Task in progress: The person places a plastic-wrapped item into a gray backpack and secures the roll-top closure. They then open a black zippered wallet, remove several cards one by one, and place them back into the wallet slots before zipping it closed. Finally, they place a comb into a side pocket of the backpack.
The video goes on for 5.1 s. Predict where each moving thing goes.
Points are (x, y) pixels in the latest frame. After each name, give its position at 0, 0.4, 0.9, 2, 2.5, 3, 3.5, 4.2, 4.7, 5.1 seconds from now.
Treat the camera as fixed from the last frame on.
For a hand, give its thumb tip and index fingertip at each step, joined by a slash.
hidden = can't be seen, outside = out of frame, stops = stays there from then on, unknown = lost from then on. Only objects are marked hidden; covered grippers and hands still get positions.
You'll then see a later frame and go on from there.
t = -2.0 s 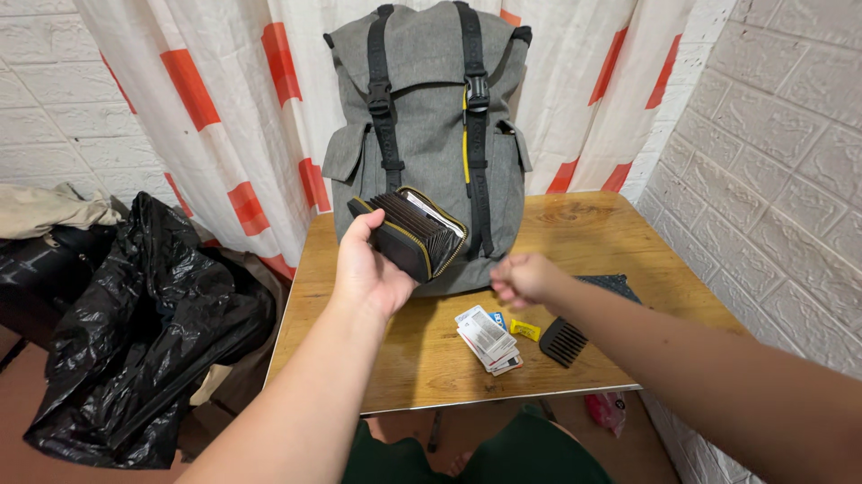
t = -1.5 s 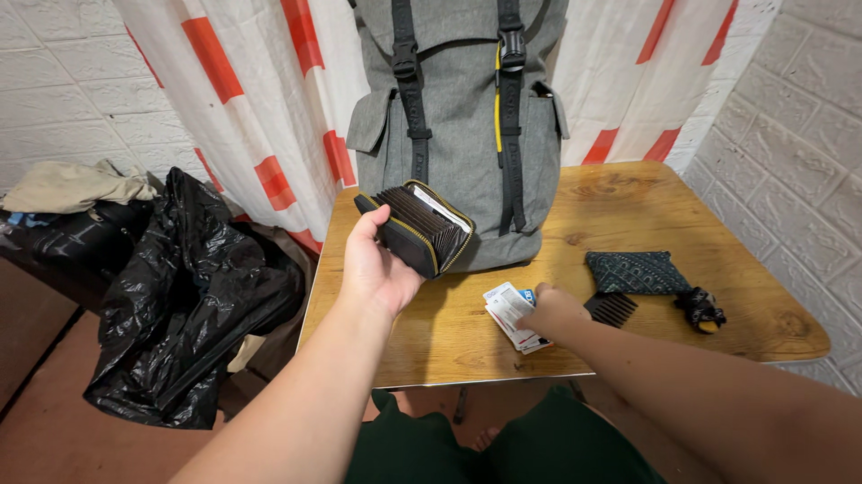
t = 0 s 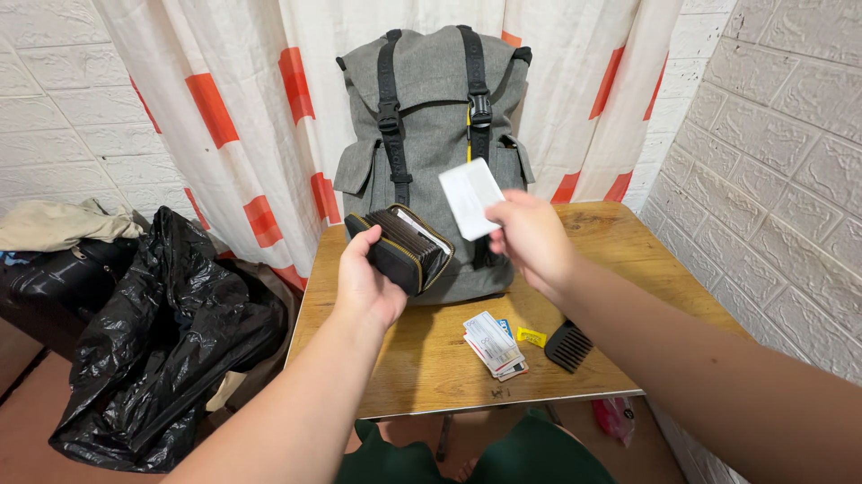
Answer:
black zippered card wallet: (404, 250) (410, 251) (409, 254) (405, 255) (399, 258) (393, 266) (389, 272) (384, 272) (397, 268) (401, 280)
white card with gray print: (473, 199) (422, 192) (415, 198) hidden hidden hidden hidden hidden hidden hidden
white card with signature strip: (492, 339) (492, 339) (492, 339) (492, 339) (492, 339) (480, 331) (493, 316) (500, 303) (450, 224) (400, 232)
left hand: (376, 226)/(396, 219) (389, 222)/(412, 207) (391, 234)/(417, 212) (375, 246)/(396, 231) (368, 251)/(391, 237) (363, 257)/(386, 244) (359, 262)/(380, 250) (354, 260)/(371, 247) (368, 256)/(385, 245) (381, 256)/(402, 239)
right hand: (488, 210)/(485, 210) (436, 206)/(440, 193) (435, 215)/(444, 195) (507, 244)/(503, 251) (492, 342)/(502, 322) (492, 362)/(483, 341) (505, 348)/(505, 334) (527, 294)/(522, 299) (473, 237)/(472, 212) (427, 245)/(422, 218)

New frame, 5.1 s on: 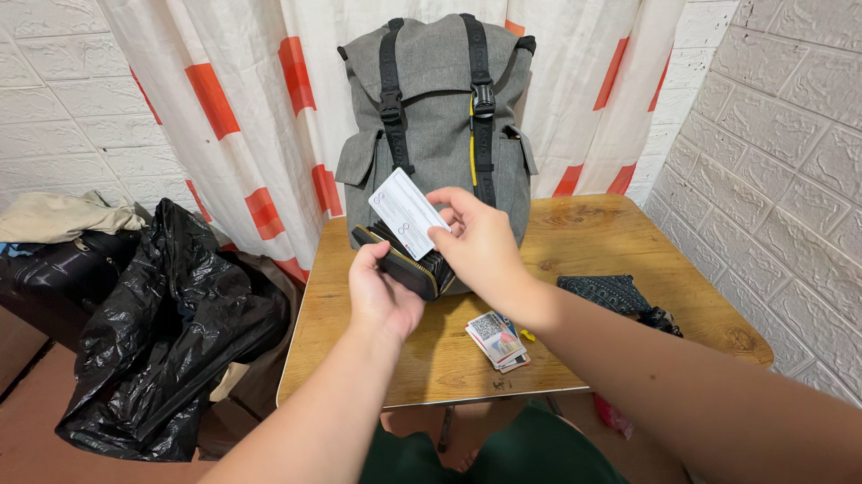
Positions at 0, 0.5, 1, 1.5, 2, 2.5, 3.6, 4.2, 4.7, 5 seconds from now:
white card with signature strip: (408, 212) (402, 235) hidden hidden hidden hidden hidden hidden hidden hidden
white card with QR code: (496, 337) (496, 337) (496, 337) (496, 337) (496, 337) (487, 329) (507, 270) (415, 216) (397, 236) (390, 241)
left hand: (386, 242)/(406, 225) (386, 247)/(407, 230) (382, 253)/(406, 238) (390, 259)/(410, 245) (376, 261)/(398, 246) (371, 259)/(393, 247) (374, 257)/(394, 242) (381, 253)/(405, 234) stops
right hand: (432, 231)/(427, 203) (431, 249)/(416, 221) (415, 276)/(412, 270) (409, 286)/(400, 263) (496, 255)/(496, 257) (494, 355)/(512, 324) (524, 266)/(527, 274) (436, 221)/(441, 222) (422, 242)/(428, 237) (416, 249)/(413, 236)

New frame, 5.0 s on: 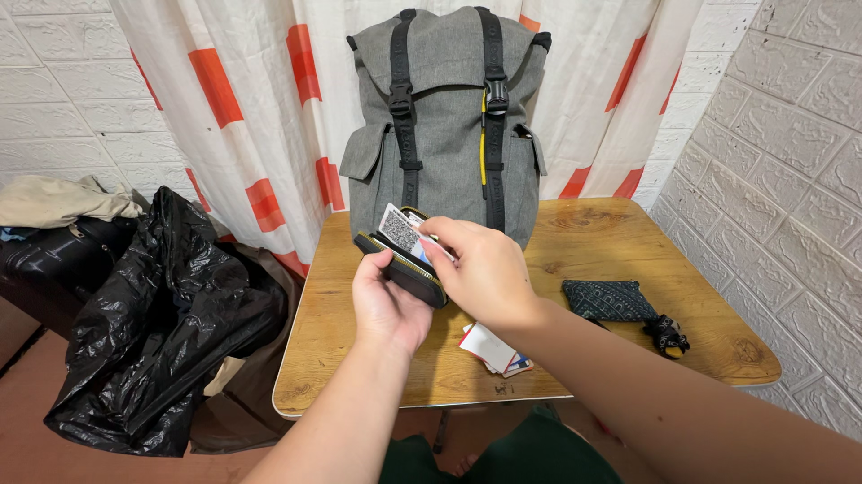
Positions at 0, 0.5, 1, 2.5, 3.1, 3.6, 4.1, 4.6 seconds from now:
white card with red edge: (486, 347) (486, 347) (486, 347) (497, 321) (454, 210) (418, 231) (414, 247) (412, 256)
left hand: (386, 250)/(409, 233) (384, 250)/(406, 237) (379, 253)/(399, 239) (384, 268)/(398, 257) (387, 261)/(408, 249) stops
right hand: (425, 244)/(422, 230) (424, 260)/(423, 254) (486, 238)/(475, 240) (510, 317)/(515, 317) (471, 220)/(474, 219) (437, 239)/(441, 233) (434, 260)/(428, 240) (433, 269)/(430, 263)

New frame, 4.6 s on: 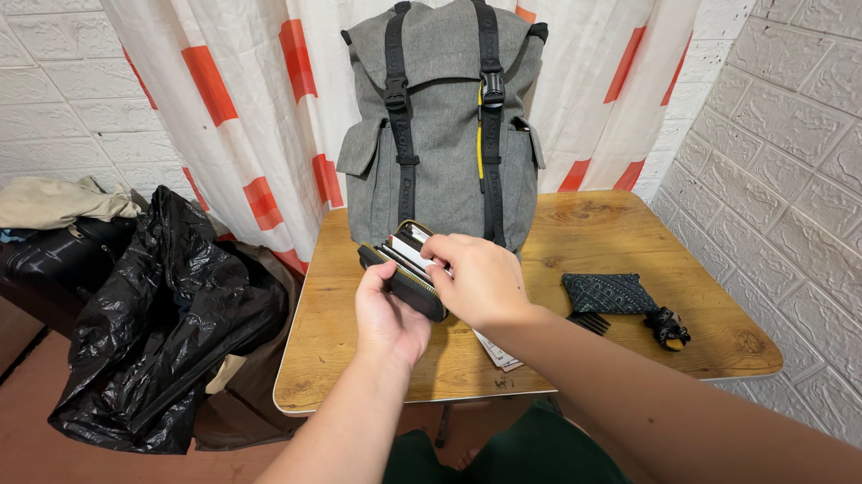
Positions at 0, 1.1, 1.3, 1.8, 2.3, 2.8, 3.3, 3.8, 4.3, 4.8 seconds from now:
white card with dense text: (497, 350) (497, 350) (487, 310) (492, 308) (501, 287) (491, 204) (434, 223) (419, 242) hidden hidden
left hand: (389, 261)/(410, 246) (380, 270)/(395, 257) (381, 269)/(395, 258) (383, 272)/(397, 261) (385, 269)/(399, 257) (387, 261)/(408, 249) stops
right hand: (431, 266)/(428, 260) (493, 336)/(509, 316) (493, 349)/(508, 315) (500, 348)/(513, 313) (515, 304)/(518, 304) (501, 217)/(500, 217) (449, 232)/(451, 225) (441, 252)/(435, 233) (431, 264)/(434, 258) (484, 239)/(466, 247)

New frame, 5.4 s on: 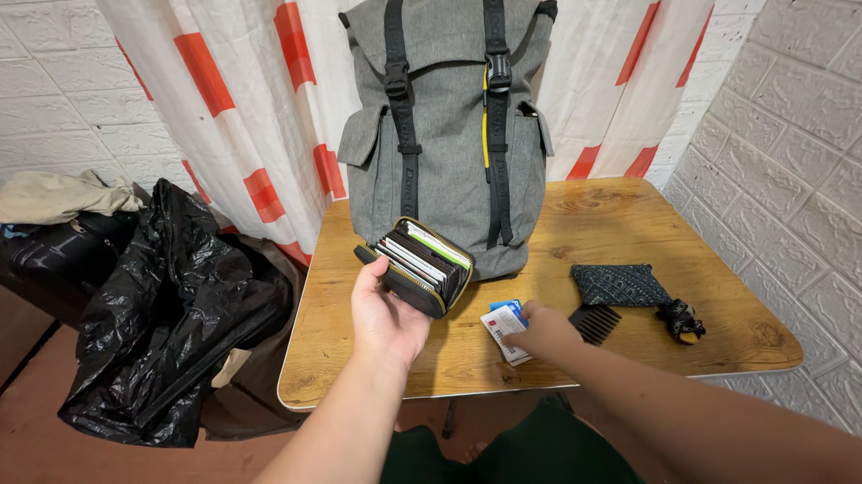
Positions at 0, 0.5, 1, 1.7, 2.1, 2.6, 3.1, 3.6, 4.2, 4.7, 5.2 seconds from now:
white barcode card with red logo: (505, 329) (505, 324) (508, 302) (437, 216) (422, 231) (417, 240) (418, 254) hidden hidden hidden hidden
bright blue card with black stripe: (522, 357) (522, 357) (522, 357) (522, 357) (522, 357) (522, 357) (522, 357) (522, 357) (522, 357) (522, 357) (519, 313)
right hand: (506, 344)/(526, 321) (513, 357)/(528, 317) (527, 296)/(528, 300) (458, 217)/(459, 217) (446, 230)/(450, 227) (445, 236)/(451, 231) (444, 253)/(442, 235) (436, 265)/(438, 258) (445, 268)/(437, 271) (517, 305)/(536, 296) (519, 354)/(532, 317)

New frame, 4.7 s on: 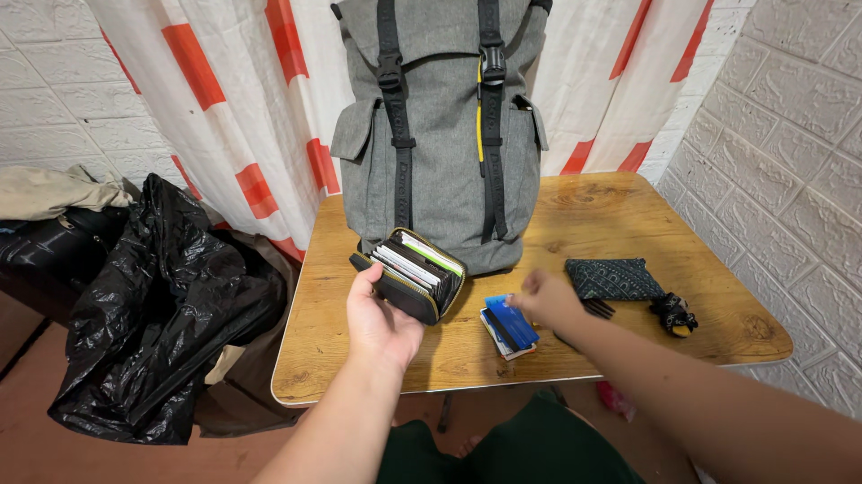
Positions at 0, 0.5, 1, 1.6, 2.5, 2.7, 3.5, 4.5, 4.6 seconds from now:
black zippered card wallet: (414, 274) (411, 275) (414, 270) (410, 263) (404, 261) (404, 261) (402, 248) (410, 249) (408, 250)
bright blue card with black stripe: (510, 325) (506, 313) (522, 251) (432, 210) (413, 231) (410, 236) hidden hidden hidden
teal-blue bank card: hidden hidden (509, 327) (509, 327) (509, 327) (509, 327) (509, 327) (509, 327) (506, 309)
left hand: (376, 265)/(395, 256) (375, 266)/(394, 258) (375, 265)/(397, 254) (370, 253)/(404, 236) (371, 250)/(402, 233) stops
right hand: (510, 299)/(529, 290) (513, 348)/(525, 311) (533, 262)/(537, 261) (450, 216)/(454, 209) (442, 232)/(442, 218) (442, 236)/(440, 214) (430, 259)/(431, 250) (512, 327)/(529, 312) (509, 332)/(520, 314)

